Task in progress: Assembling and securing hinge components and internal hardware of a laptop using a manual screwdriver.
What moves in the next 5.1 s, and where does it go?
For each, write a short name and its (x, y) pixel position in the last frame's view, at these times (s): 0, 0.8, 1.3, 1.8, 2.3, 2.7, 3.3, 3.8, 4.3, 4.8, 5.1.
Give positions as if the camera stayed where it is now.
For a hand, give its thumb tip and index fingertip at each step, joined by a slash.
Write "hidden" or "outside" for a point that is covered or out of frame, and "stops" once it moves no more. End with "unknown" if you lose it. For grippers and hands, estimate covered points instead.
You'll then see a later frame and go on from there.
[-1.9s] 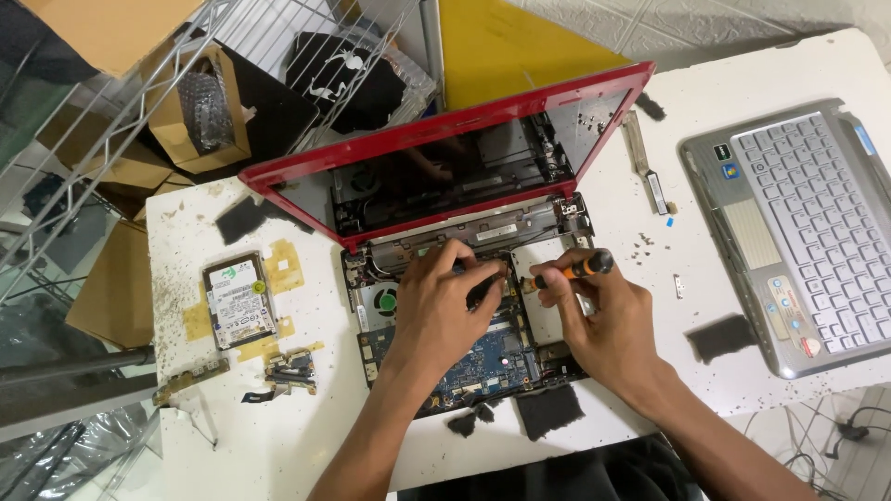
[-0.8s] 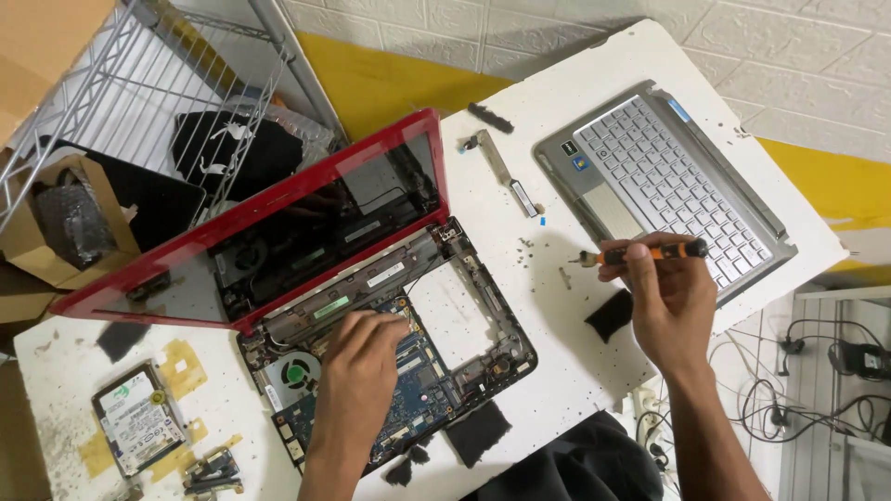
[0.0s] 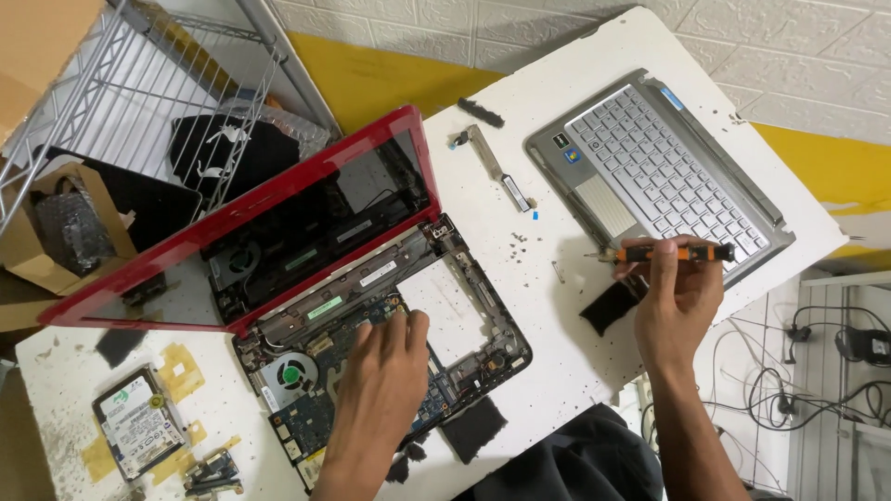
orange and black screwdriver: (663, 252) (586, 263) (580, 286) (540, 335) (543, 357) (618, 365) (734, 371) (714, 361) (724, 386) (714, 381) (707, 371)
left hand: (418, 347)/(414, 326) (418, 354)/(423, 322) (427, 342)/(416, 327) (437, 360)/(419, 340) (450, 388)/(447, 372) (482, 343)/(481, 325) (527, 267)/(519, 263) (514, 258)/(517, 263) (520, 255)/(520, 264) (533, 261)/(526, 253) (628, 400)/(627, 372)
right hand: (669, 242)/(660, 245) (586, 262)/(585, 258) (599, 270)/(583, 298) (559, 323)/(549, 336) (559, 359)/(541, 354) (620, 372)/(625, 373) (769, 354)/(739, 370) (751, 350)/(760, 339) (759, 383)/(782, 319) (747, 376)/(783, 344) (744, 367)/(777, 350)

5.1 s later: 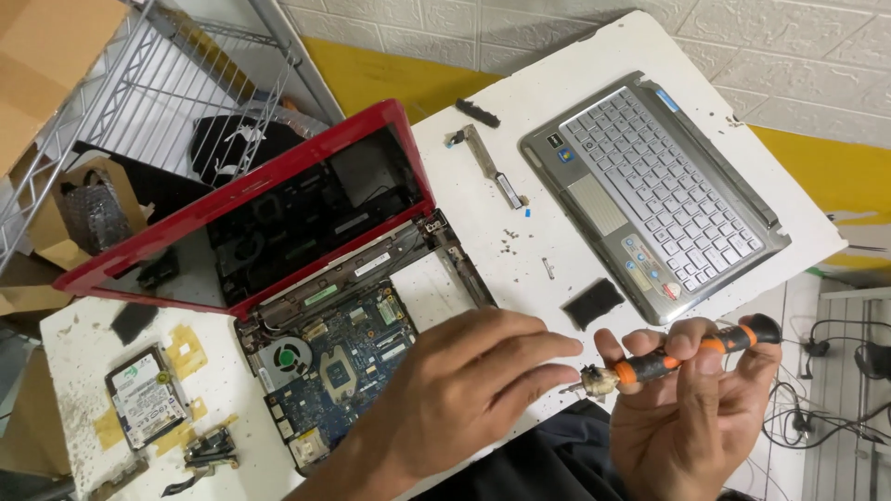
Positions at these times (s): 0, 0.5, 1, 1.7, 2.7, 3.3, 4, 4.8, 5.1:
orange and black screwdriver: (671, 358) (637, 362) (622, 361) (614, 346) (681, 319) (561, 472) (576, 469) (611, 429) (602, 405)
left hand: (578, 374)/(578, 347) (533, 399)/(552, 402) (528, 407)/(536, 393) (490, 406)/(473, 407) (451, 364)/(466, 355) (460, 464)/(481, 459) (465, 471)/(462, 467) (419, 496)/(402, 474) (428, 460)/(408, 435)
right hand: (705, 354)/(738, 338) (659, 359)/(700, 328) (643, 351)/(675, 345) (640, 336)/(675, 328) (700, 313)/(768, 292) (576, 468)/(625, 469) (591, 460)/(632, 450) (653, 431)/(701, 376) (639, 401)/(686, 366)

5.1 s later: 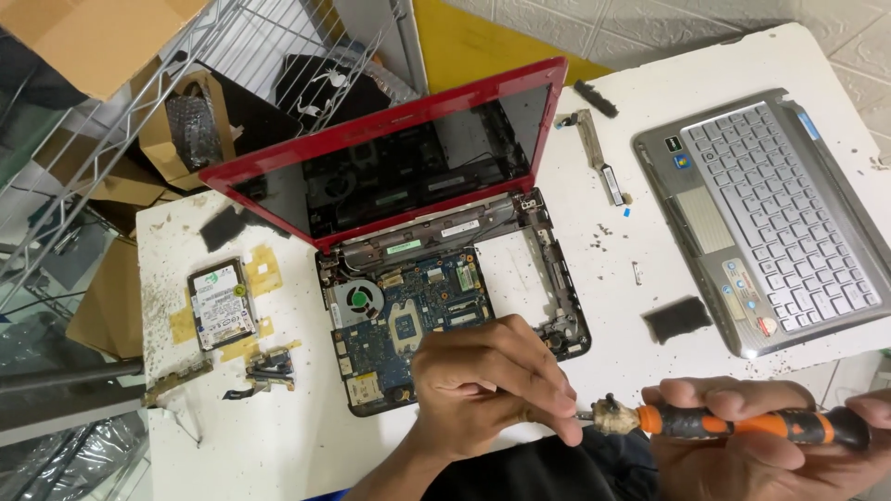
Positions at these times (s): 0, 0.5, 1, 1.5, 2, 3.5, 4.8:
orange and black screwdriver: (727, 423) (726, 411) (732, 423) (719, 410) (699, 381) (498, 253) (466, 280)
left hand: (577, 431)/(561, 401) (576, 391)/(565, 365) (589, 399)/(576, 365) (590, 413)/(568, 378) (574, 405)/(545, 368) (453, 277)/(454, 273) (455, 280)/(452, 279)
right hand: (785, 429)/(841, 406) (786, 431)/(731, 393) (796, 434)/(751, 409) (790, 425)/(731, 389) (763, 369)/(794, 347) (497, 257)/(525, 220) (454, 302)/(451, 282)

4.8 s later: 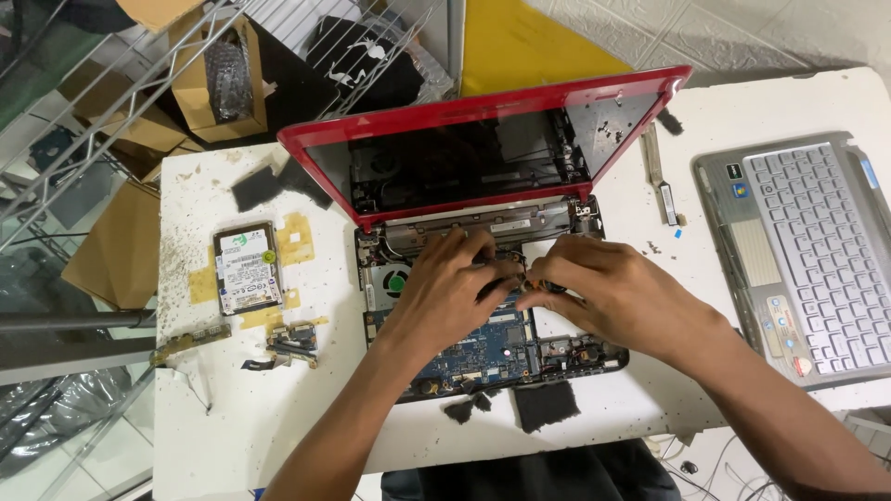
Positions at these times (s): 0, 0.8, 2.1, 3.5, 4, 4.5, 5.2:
orange and black screwdriver: (539, 284) (513, 269) hidden (614, 317) (607, 320) (591, 320) (593, 320)
left hand: (513, 280)/(506, 279) (511, 284)/(508, 280) (505, 279)/(499, 286) (534, 311)/(538, 280) (535, 319)/(542, 295) (537, 307)/(540, 292) (547, 310)/(553, 301)
right hand: (521, 305)/(523, 284) (564, 275)/(521, 270) (553, 280)/(548, 286) (608, 319)/(600, 308) (598, 324)/(581, 332) (592, 315)/(592, 355) (592, 310)/(577, 350)

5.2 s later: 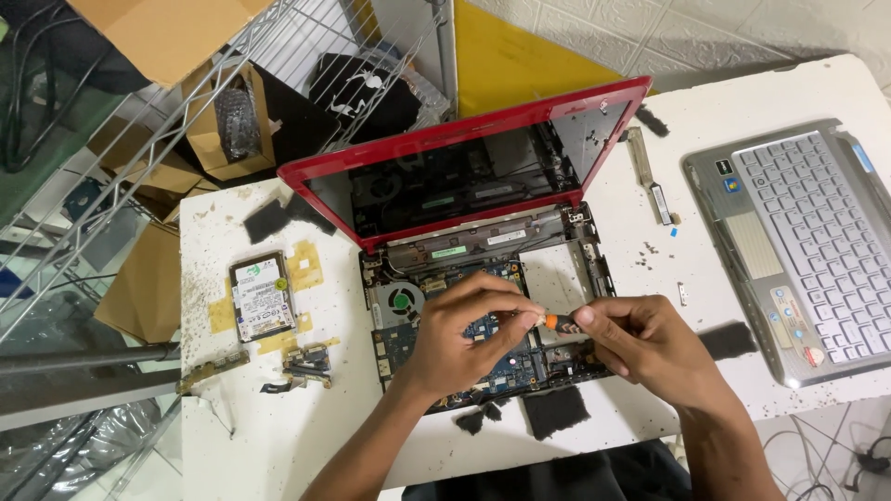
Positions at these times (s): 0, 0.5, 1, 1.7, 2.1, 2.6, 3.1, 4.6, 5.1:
orange and black screwdriver: (582, 324) (585, 325) (584, 328) (578, 326) (591, 338) (594, 339) (600, 338) (557, 253) (578, 263)
left hand: (532, 318)/(538, 309) (528, 327)/(528, 317) (526, 324)/(530, 318) (509, 305)/(503, 303) (505, 316)/(507, 325) (514, 321)/(510, 322) (517, 320)/(517, 318) (474, 294)/(500, 298) (484, 289)/(512, 278)
right hand: (579, 315)/(570, 355) (591, 316)/(594, 358) (588, 324)/(583, 364) (577, 326)/(570, 357) (590, 346)/(578, 335) (591, 351)/(579, 332) (585, 359)/(595, 321) (543, 256)/(543, 251) (567, 263)/(560, 257)

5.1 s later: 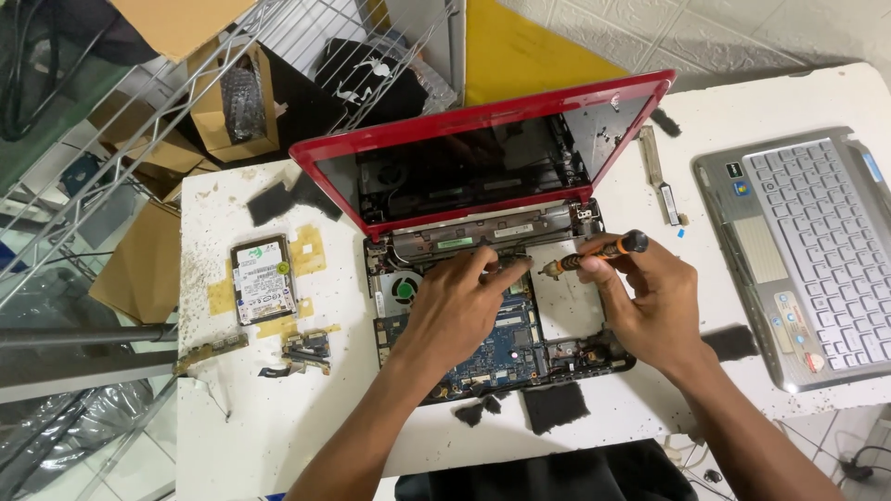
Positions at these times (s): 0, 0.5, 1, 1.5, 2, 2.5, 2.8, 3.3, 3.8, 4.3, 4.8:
orange and black screwdriver: (590, 256) (573, 249) (561, 249) (537, 246) (532, 252) hidden hidden hidden hidden hidden (530, 267)
left hand: (493, 279)/(521, 269) (495, 273)/(518, 248) (495, 272)/(512, 254) (490, 278)/(504, 283) (487, 279)/(504, 280) (482, 275)/(507, 279) (480, 277)/(501, 281) (480, 279)/(502, 280) (479, 276)/(503, 279) (477, 281)/(501, 280) (480, 285)/(509, 273)
right hand: (579, 256)/(572, 249) (566, 253)/(559, 245) (552, 250)/(546, 247) (534, 263)/(535, 252) (531, 270)/(531, 259) (538, 250)/(514, 242) (544, 253)/(521, 253) (563, 248)/(544, 247) (546, 247)/(522, 254) (549, 248)/(531, 252) (553, 267)/(557, 257)

